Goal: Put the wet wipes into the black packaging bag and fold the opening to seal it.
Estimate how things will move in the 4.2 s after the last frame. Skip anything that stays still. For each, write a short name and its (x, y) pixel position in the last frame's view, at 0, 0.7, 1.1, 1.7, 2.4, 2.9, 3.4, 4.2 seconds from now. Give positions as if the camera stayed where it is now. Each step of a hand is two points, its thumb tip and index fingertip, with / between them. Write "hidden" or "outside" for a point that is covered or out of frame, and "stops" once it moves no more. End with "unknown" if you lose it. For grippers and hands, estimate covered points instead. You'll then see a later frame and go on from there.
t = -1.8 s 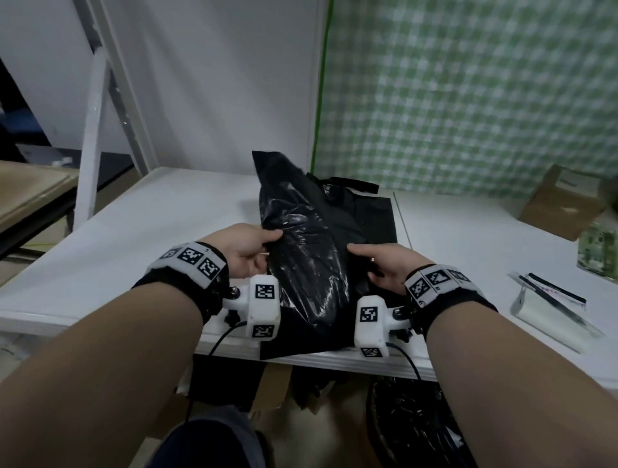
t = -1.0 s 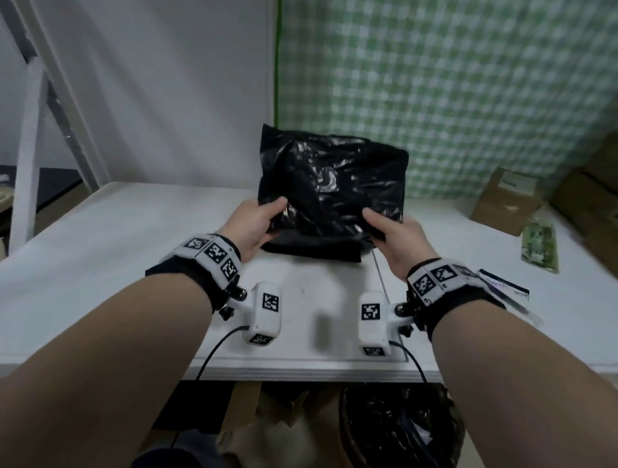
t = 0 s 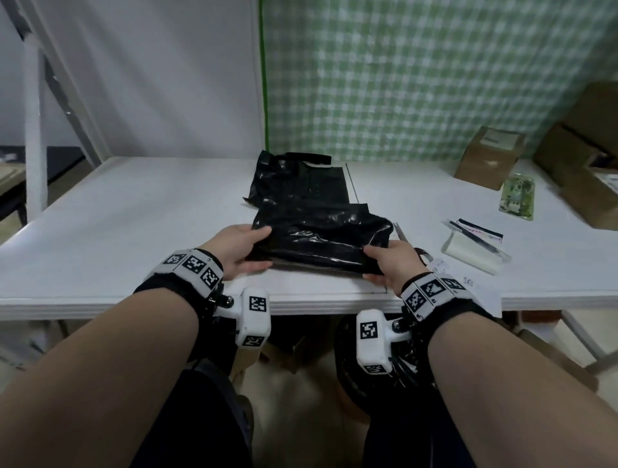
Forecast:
black plastic packaging bag: (322, 237) (317, 249) (317, 250) (316, 251) (316, 245) (316, 245) (316, 241) (313, 252)
left hand: (272, 233)/(273, 240) (269, 254)/(268, 254) (269, 253)/(271, 247) (260, 268)/(268, 267) (260, 279)/(260, 260) (260, 281)/(262, 257) (264, 278)/(265, 257) (261, 259)/(261, 270)
right hand: (362, 247)/(366, 251) (371, 268)/(374, 264) (375, 259)/(375, 255) (381, 261)/(377, 277) (263, 271)/(258, 262) (253, 268)/(250, 265) (266, 260)/(264, 259) (345, 238)/(355, 245)

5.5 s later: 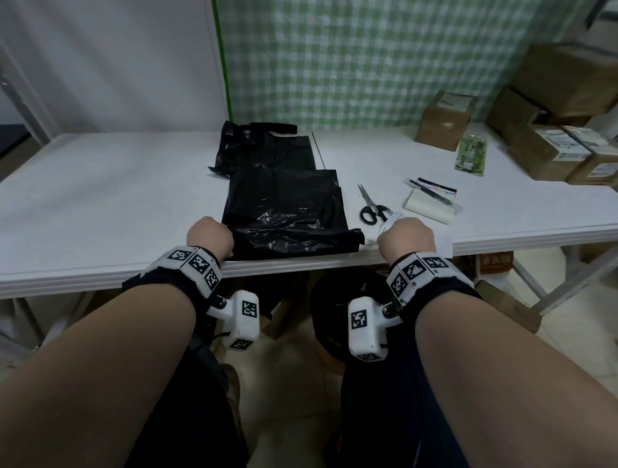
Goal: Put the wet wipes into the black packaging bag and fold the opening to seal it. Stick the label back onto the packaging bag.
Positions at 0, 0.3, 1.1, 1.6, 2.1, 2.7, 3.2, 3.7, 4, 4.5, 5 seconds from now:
black plastic packaging bag: (287, 212) (287, 212) (286, 215) (285, 215) (285, 210) (286, 216) (288, 217) (293, 215) (294, 215) (287, 231) (287, 231)
white shipping label: (435, 234) (435, 234) (435, 234) (435, 234) (435, 234) (435, 234) (435, 234) (418, 230) (417, 228) (314, 193) (292, 181)
left hand: (231, 245)/(219, 235) (230, 236)/(220, 233) (219, 225)/(219, 242) (219, 235)/(221, 225) (286, 250)/(285, 227) (264, 247)/(242, 225) (262, 237)/(241, 233) (285, 218)/(277, 206) (287, 215)/(284, 206) (274, 170)/(276, 180) (263, 198)/(269, 185)
right hand: (392, 238)/(391, 245) (391, 248)/(390, 246) (347, 235)/(356, 251) (346, 228)/(355, 226) (292, 244)/(295, 231) (328, 240)/(335, 229) (363, 215)/(358, 235) (399, 264)/(408, 260) (405, 251)/(419, 244) (330, 186)/(337, 189) (308, 184)/(309, 186)

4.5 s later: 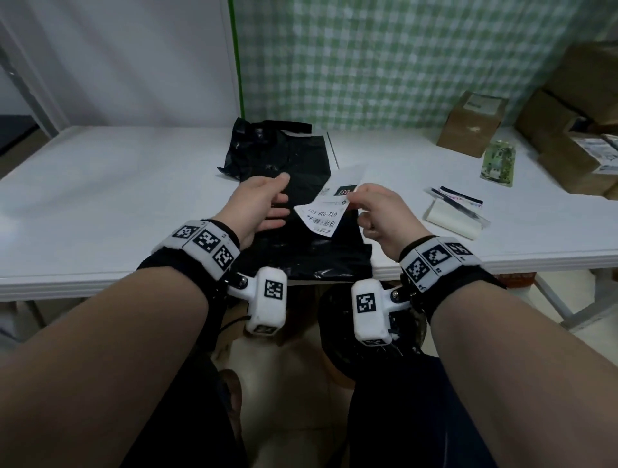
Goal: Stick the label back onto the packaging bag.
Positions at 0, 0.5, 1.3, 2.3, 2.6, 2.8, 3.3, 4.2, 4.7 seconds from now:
black plastic packaging bag: (299, 241) (299, 241) (300, 236) (287, 229) (276, 232) (274, 234) (270, 232) (273, 239) (268, 240)
white shipping label: (329, 202) (305, 186) (301, 203) (302, 245) (288, 231) (283, 221) (295, 234) (288, 241) (282, 243)
left hand: (288, 177)/(289, 186) (274, 204)/(281, 191) (257, 217)/(258, 212) (305, 218)/(310, 204) (313, 243)/(312, 214) (325, 247)/(322, 212) (317, 251)/(292, 206) (274, 288)/(260, 219) (256, 250)/(229, 261)
right hand: (348, 196)/(356, 201) (322, 191)/(324, 194) (336, 203)/(332, 201) (336, 219)/(347, 216) (343, 236)/(346, 237) (342, 227)/(342, 231) (316, 221)/(316, 219) (308, 259)/(318, 211) (309, 226)/(335, 235)

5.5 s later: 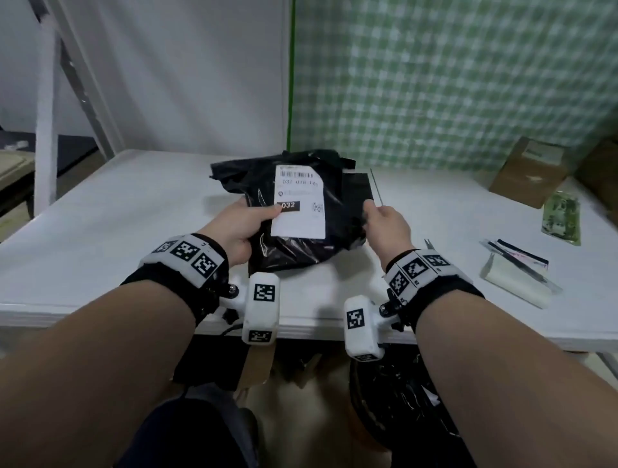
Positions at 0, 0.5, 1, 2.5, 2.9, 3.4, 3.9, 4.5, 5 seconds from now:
black plastic packaging bag: (290, 210) (281, 184) (316, 198) (384, 221) stops
torn black plastic bag: (351, 183) (335, 182) (389, 164) (448, 209) (396, 246) (377, 251) (376, 267) (381, 288) (381, 268)
white shipping label: (298, 201) (288, 180) (320, 195) hidden hidden hidden hidden hidden (348, 212)
left hand: (281, 211)/(286, 197) (274, 187)/(277, 179) (306, 200)/(309, 196) (399, 179)/(410, 200) (369, 239)/(379, 218) (331, 206)/(354, 204) (394, 221)/(390, 208) (361, 242)/(375, 217) (348, 233)/(373, 195)
right hand: (368, 203)/(365, 223) (355, 217)/(364, 226) (436, 167)/(435, 168) (424, 163)/(366, 184) (412, 168)/(338, 190) (395, 187)/(355, 197) (368, 232)/(385, 170) (356, 254)/(345, 171) (346, 253)/(345, 215)

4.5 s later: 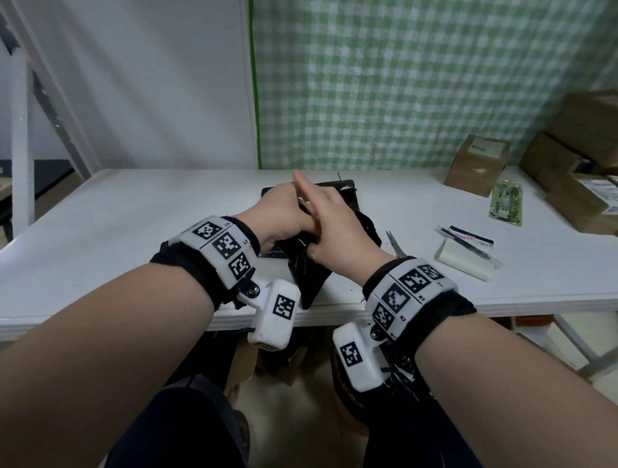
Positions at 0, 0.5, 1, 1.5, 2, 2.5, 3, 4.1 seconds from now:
torn black plastic bag: (311, 256) (314, 242) (328, 238) (329, 231) (335, 220) (383, 249) (399, 337) (380, 348)
left hand: (317, 232)/(329, 211) (305, 226)/(325, 192) (317, 226)/(310, 212) (345, 220)/(346, 210) (312, 226)/(318, 213) (372, 280)/(383, 271) (382, 367)/(400, 364) (367, 358)/(363, 347)
right hand: (315, 243)/(298, 172) (306, 244)/(305, 212) (329, 227)/(333, 225) (338, 219)/(335, 215) (328, 232)/(346, 210) (366, 253)/(374, 242) (387, 346)/(385, 325) (388, 365)/(390, 366)

